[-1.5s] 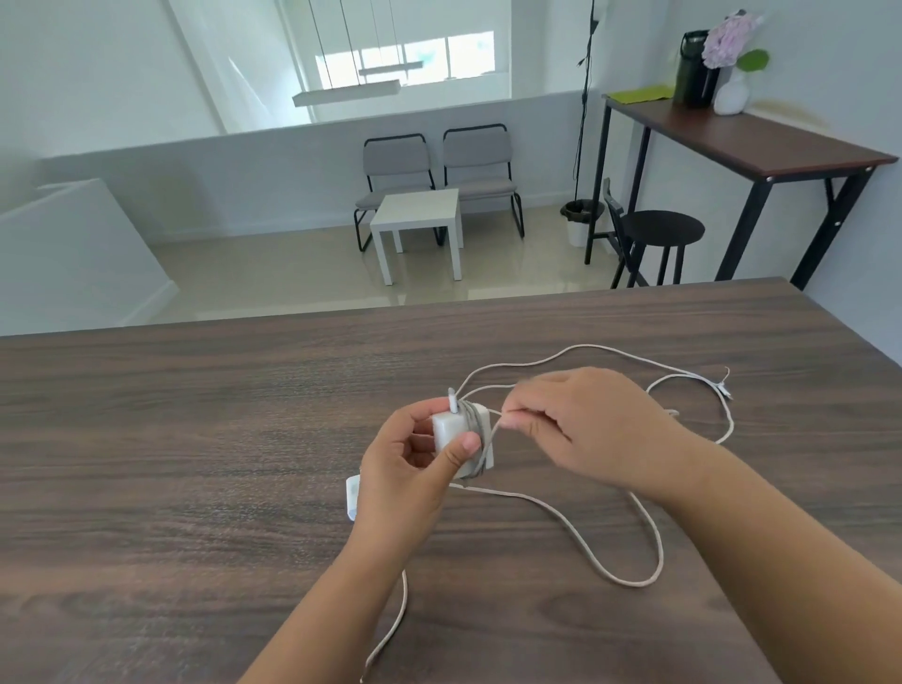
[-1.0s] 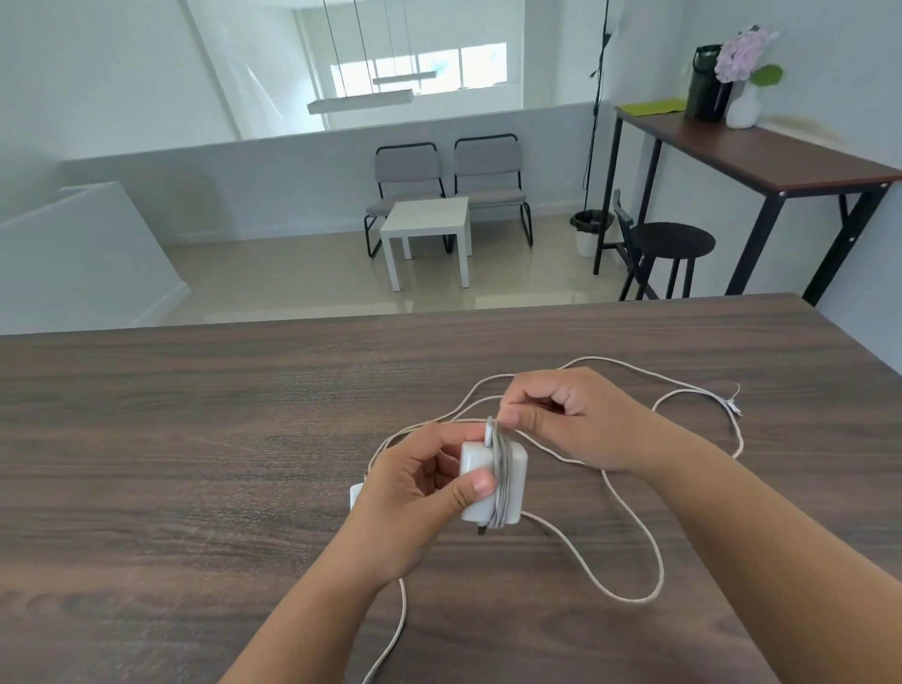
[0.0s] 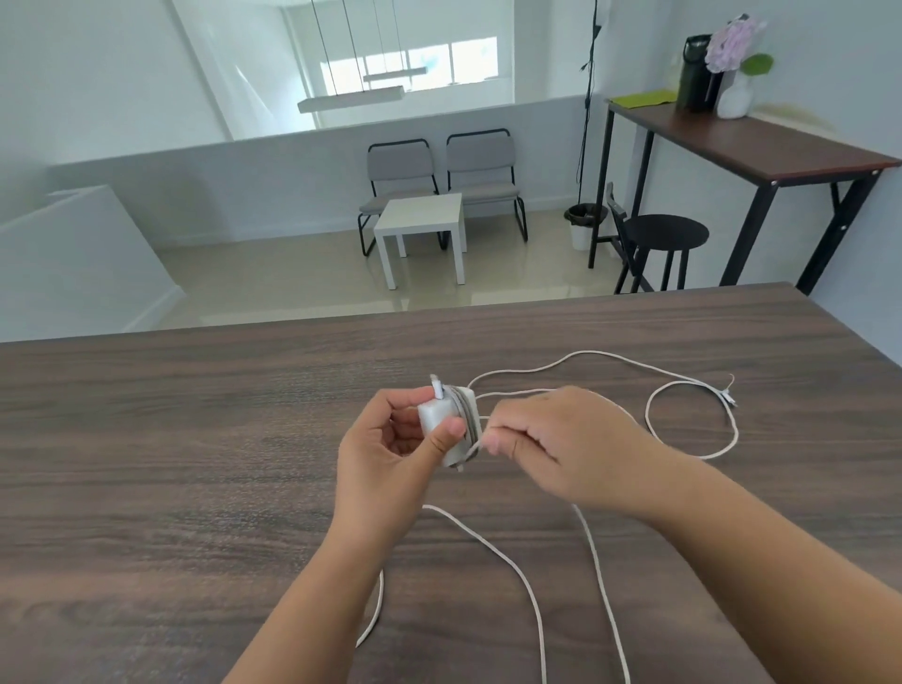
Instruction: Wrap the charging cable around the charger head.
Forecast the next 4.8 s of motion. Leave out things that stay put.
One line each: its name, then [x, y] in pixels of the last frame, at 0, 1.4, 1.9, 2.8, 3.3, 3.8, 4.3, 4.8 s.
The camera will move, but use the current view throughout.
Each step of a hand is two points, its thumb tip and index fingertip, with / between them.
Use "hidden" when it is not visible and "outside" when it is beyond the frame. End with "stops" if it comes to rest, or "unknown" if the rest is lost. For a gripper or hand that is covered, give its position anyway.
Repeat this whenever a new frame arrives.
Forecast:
large white charger with grey-white cable: [451, 424] [448, 415] [454, 443] [432, 398] [434, 410] [412, 407] [459, 442] [477, 481]
left hand: [465, 418]/[438, 398] [443, 415]/[428, 386] [448, 435]/[446, 405] [427, 395]/[417, 371] [424, 399]/[415, 381] [388, 397]/[397, 387] [473, 441]/[457, 402] [482, 484]/[483, 437]
right hand: [487, 431]/[501, 448] [478, 480]/[483, 500] [486, 433]/[495, 444] [466, 473]/[479, 495] [478, 467]/[481, 486] [480, 473]/[488, 493] [486, 431]/[505, 445] [470, 403]/[479, 405]

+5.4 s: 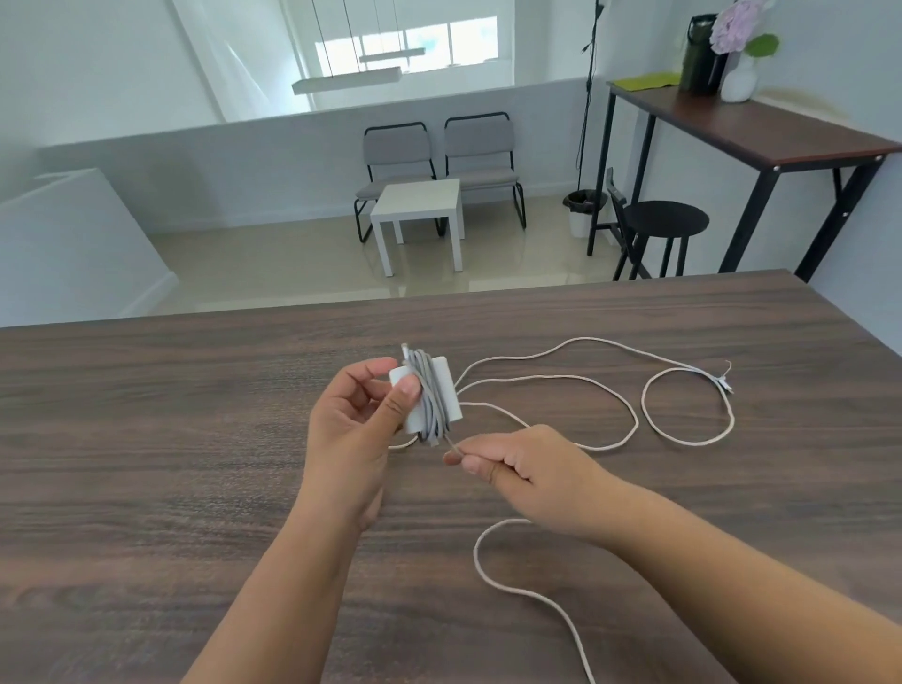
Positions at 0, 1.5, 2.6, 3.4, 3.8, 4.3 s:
large white charger with grey-white cable: [426, 396] [438, 396] [417, 399] [462, 442] [468, 442] [453, 411]
left hand: [424, 378]/[401, 365] [433, 381]/[402, 376] [388, 386]/[393, 396] [466, 445]/[447, 412] [458, 438]/[454, 411] [426, 395]/[433, 375]
right hand: [462, 453]/[444, 460] [463, 446]/[449, 462] [448, 474]/[474, 493] [474, 381]/[478, 399] [472, 377]/[461, 386] [475, 389]/[457, 395]

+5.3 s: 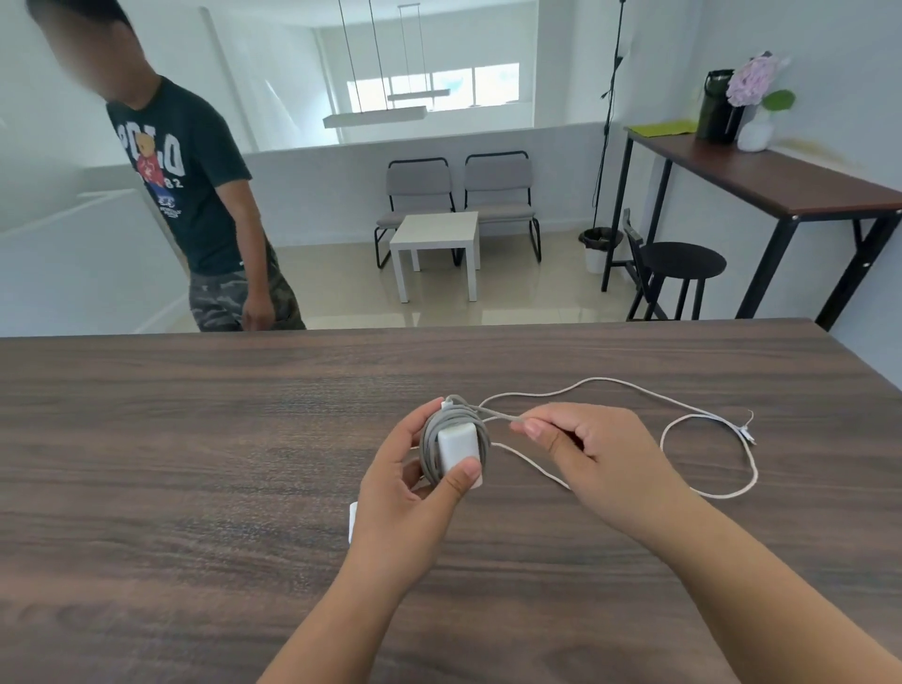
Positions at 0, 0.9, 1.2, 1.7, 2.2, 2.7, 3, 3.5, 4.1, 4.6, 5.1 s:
large white charger with grey-white cable: [455, 446] [426, 436] [448, 455] [451, 446] [462, 452] [459, 443] [457, 443] [466, 448] [459, 432] [474, 427] [481, 464]
left hand: [475, 463]/[449, 405] [433, 432]/[419, 407] [470, 454]/[425, 427] [482, 465]/[428, 423] [485, 477]/[448, 420] [473, 468]/[440, 412] [476, 469]/[439, 412] [485, 472]/[450, 414] [482, 460]/[444, 402] [499, 461]/[462, 396] [496, 491]/[473, 418]
right hand: [529, 417]/[507, 424] [495, 489]/[474, 481] [495, 455]/[489, 421] [493, 454]/[487, 444] [488, 453]/[511, 451] [501, 468]/[493, 454] [496, 469]/[493, 451] [522, 449]/[515, 446] [502, 463]/[496, 442] [515, 442]/[514, 429] [508, 478]/[489, 419]

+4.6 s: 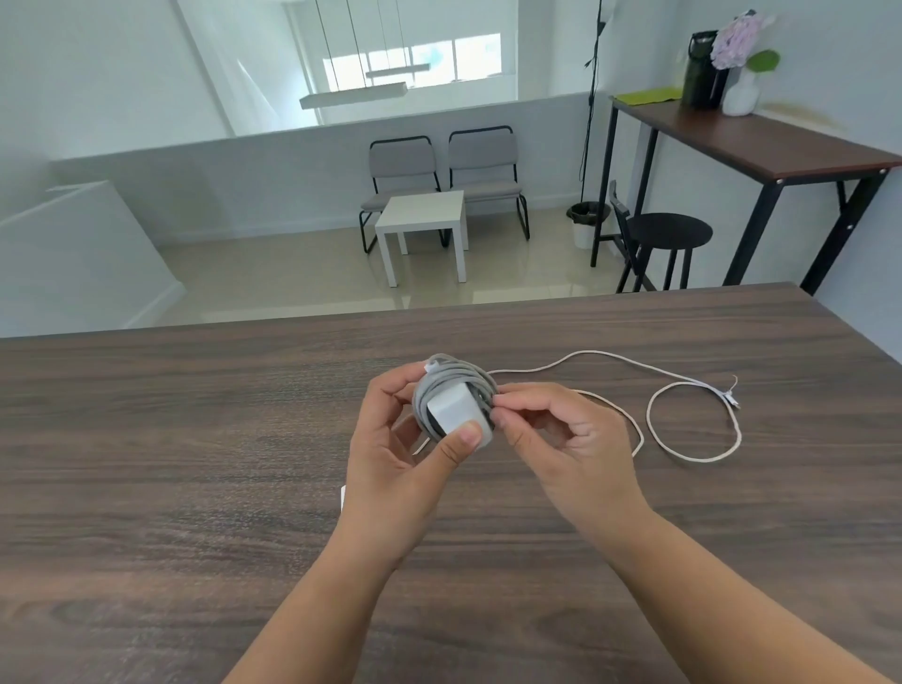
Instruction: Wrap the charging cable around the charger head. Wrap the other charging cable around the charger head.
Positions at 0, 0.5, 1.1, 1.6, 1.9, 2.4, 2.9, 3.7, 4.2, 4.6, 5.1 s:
large white charger with grey-white cable: [455, 403] [463, 439] [462, 428] [461, 424] [461, 418] [464, 417] [470, 417] [429, 400] [405, 455] [402, 495] [423, 503]
left hand: [480, 435]/[440, 373] [477, 464]/[453, 394] [460, 449]/[457, 389] [461, 444]/[456, 382] [465, 434]/[456, 377] [473, 444]/[455, 374] [476, 443]/[463, 372] [428, 416]/[415, 363] [409, 452]/[398, 429] [403, 491]/[390, 482] [384, 482]/[380, 468]
right hand: [497, 416]/[496, 403] [491, 452]/[470, 395] [488, 434]/[489, 419] [527, 435]/[496, 349] [504, 416]/[491, 406] [491, 446]/[509, 414] [525, 414]/[487, 383] [498, 446]/[493, 438] [442, 491]/[425, 434] [408, 533]/[411, 463] [441, 538]/[435, 479]

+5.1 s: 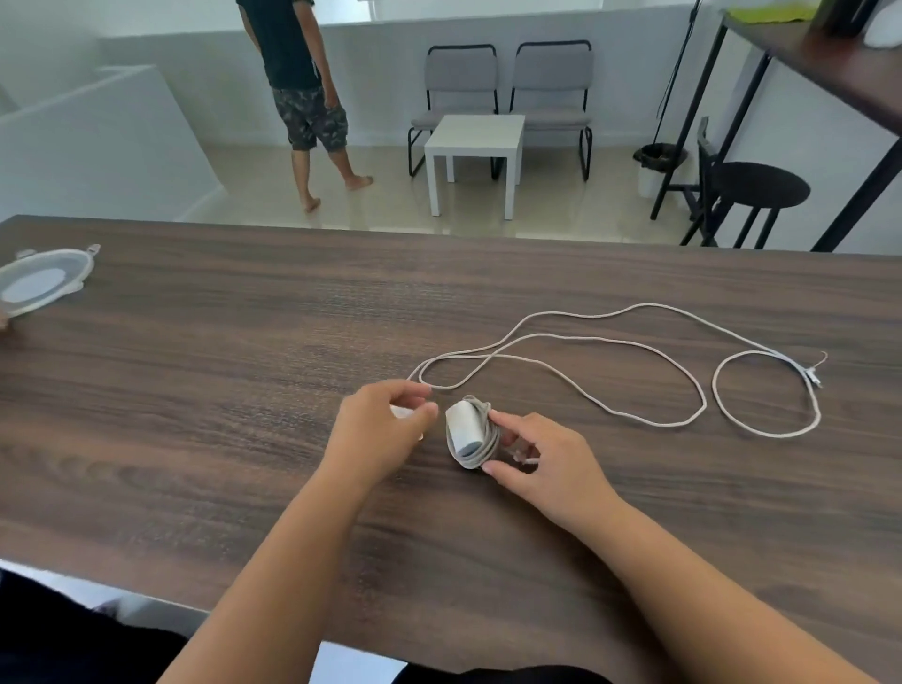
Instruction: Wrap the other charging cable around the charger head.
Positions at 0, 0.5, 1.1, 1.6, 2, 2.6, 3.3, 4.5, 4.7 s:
large white charger with grey-white cable: [471, 432] [494, 434] stops
small white charger with white cable: [404, 415] [415, 399] [515, 358] [526, 277] [529, 291] [571, 357] [548, 314] [550, 367] [553, 354]
left hand: [433, 406]/[429, 392] [437, 397]/[420, 388] [525, 368]/[546, 335] [538, 283]/[512, 260] [529, 297]/[518, 271] [560, 371]/[568, 317] [545, 331]/[537, 291] [544, 376]/[546, 331] [547, 365]/[547, 321]
right hand: [484, 467]/[484, 410] [566, 393]/[554, 375] [527, 327]/[510, 316] [572, 320]/[555, 293] [553, 364]/[539, 362] [594, 365]/[605, 361] [552, 348]/[531, 353] [576, 324]/[592, 334] [573, 316]/[557, 323]

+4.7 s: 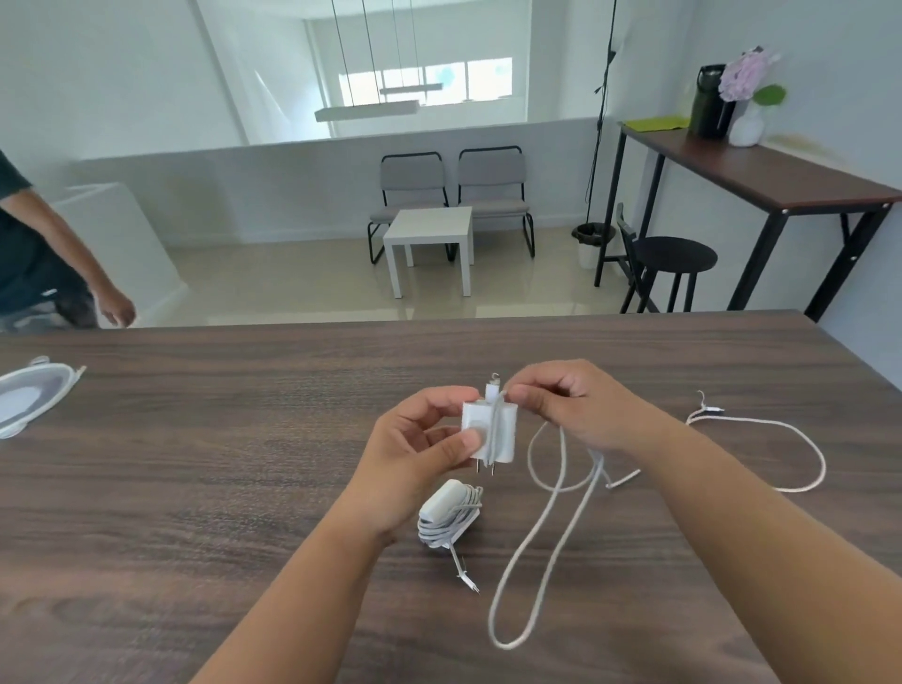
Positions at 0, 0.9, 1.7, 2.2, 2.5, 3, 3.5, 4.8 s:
small white charger with white cable: [489, 430] [458, 407] [481, 441] [486, 445] [481, 417] [413, 355] [467, 374] [486, 426]
left hand: [484, 441]/[482, 401] [463, 418]/[456, 372] [475, 444]/[500, 420] [476, 443]/[511, 422] [471, 420]/[485, 387] [407, 369]/[399, 329] [459, 385]/[457, 348] [482, 437]/[482, 387]
right hand: [507, 393]/[494, 400] [496, 438]/[496, 452] [505, 402]/[506, 402] [511, 382]/[486, 389] [493, 432]/[486, 428] [561, 483]/[542, 469] [492, 410]/[474, 372] [503, 401]/[507, 402]

